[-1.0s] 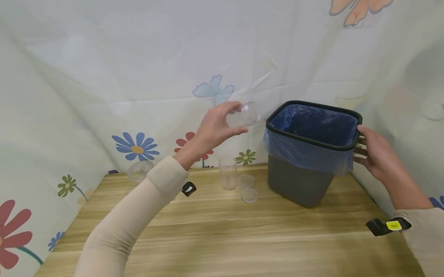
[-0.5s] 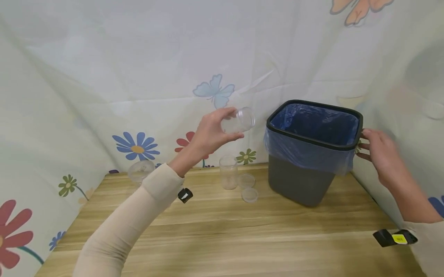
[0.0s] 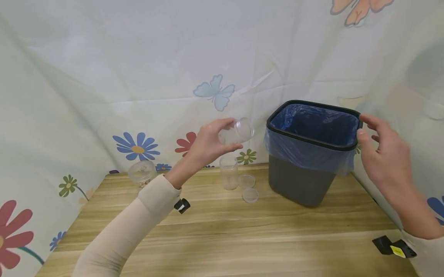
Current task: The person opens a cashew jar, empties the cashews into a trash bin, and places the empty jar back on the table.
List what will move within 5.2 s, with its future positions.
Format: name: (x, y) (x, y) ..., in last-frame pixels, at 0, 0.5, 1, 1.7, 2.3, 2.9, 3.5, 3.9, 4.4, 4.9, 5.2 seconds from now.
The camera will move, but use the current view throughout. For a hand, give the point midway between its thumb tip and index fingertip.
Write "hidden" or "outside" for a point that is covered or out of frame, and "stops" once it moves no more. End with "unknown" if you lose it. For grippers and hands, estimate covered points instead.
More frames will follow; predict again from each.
small empty clear plastic jar: (237, 132) (231, 141) (223, 149) (221, 163) (222, 175) (220, 186) (223, 186) (225, 187) (227, 186) stops
left hand: (234, 134) (231, 143) (225, 151) (224, 166) (223, 176) (221, 180) (221, 181) (224, 183) (223, 182) (223, 181) (215, 182)
right hand: (354, 123) (319, 134) (286, 156) (263, 184) (254, 197) (251, 203) (250, 199) (249, 198) (249, 196) stops

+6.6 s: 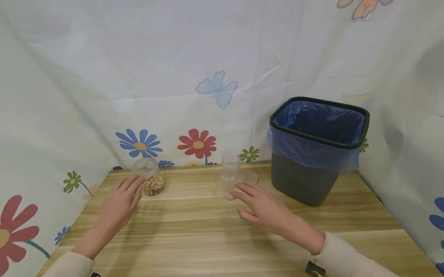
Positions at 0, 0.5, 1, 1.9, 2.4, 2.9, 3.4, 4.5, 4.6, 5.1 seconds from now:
clear cashew jar: (150, 178) (150, 178) (149, 178) (150, 178) (155, 179) (171, 186) (183, 193) (191, 198) stops
clear cashew jar lid: (144, 166) (144, 166) (144, 167) (145, 167) (151, 168) (166, 175) (180, 182) (191, 181) stops
left hand: (142, 182) (131, 178) (144, 174) (151, 170) (158, 173) (172, 180) (184, 188) (194, 189) stops
right hand: (229, 198) (219, 199) (210, 199) (189, 194) (186, 194) (185, 193) (183, 188) (179, 178) (180, 179) (181, 188)

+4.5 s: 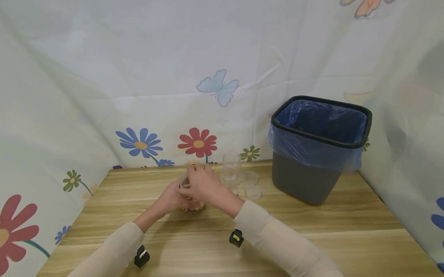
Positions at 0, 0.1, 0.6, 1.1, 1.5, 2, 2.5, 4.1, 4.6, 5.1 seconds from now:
clear cashew jar: (192, 198) (192, 198) (193, 198) (194, 197) (193, 197) (191, 199) (190, 201) (188, 202) (182, 204) (181, 204)
clear cashew jar lid: (191, 180) (191, 180) (193, 183) (196, 184) (194, 185) (189, 186) (188, 185) (183, 189) (179, 189) (176, 190)
left hand: (195, 189) (195, 189) (195, 190) (198, 189) (197, 190) (193, 192) (193, 191) (188, 196) (181, 199) unknown
right hand: (180, 177) (180, 178) (182, 187) (185, 174) (185, 181) (177, 190) (175, 182) (170, 191) (168, 191) (165, 186)

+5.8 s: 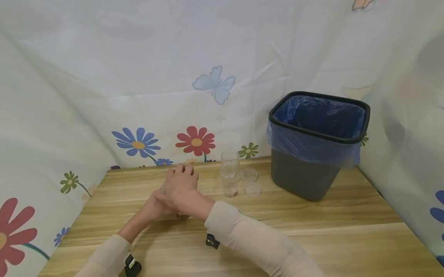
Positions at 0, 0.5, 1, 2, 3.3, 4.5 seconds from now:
clear cashew jar: (178, 204) (177, 202) (177, 201) (171, 199) stops
clear cashew jar lid: (174, 188) (173, 188) (170, 183) (199, 183) (199, 191) (198, 191)
right hand: (163, 182) (166, 190) (163, 187) (186, 181) (196, 189) (188, 174)

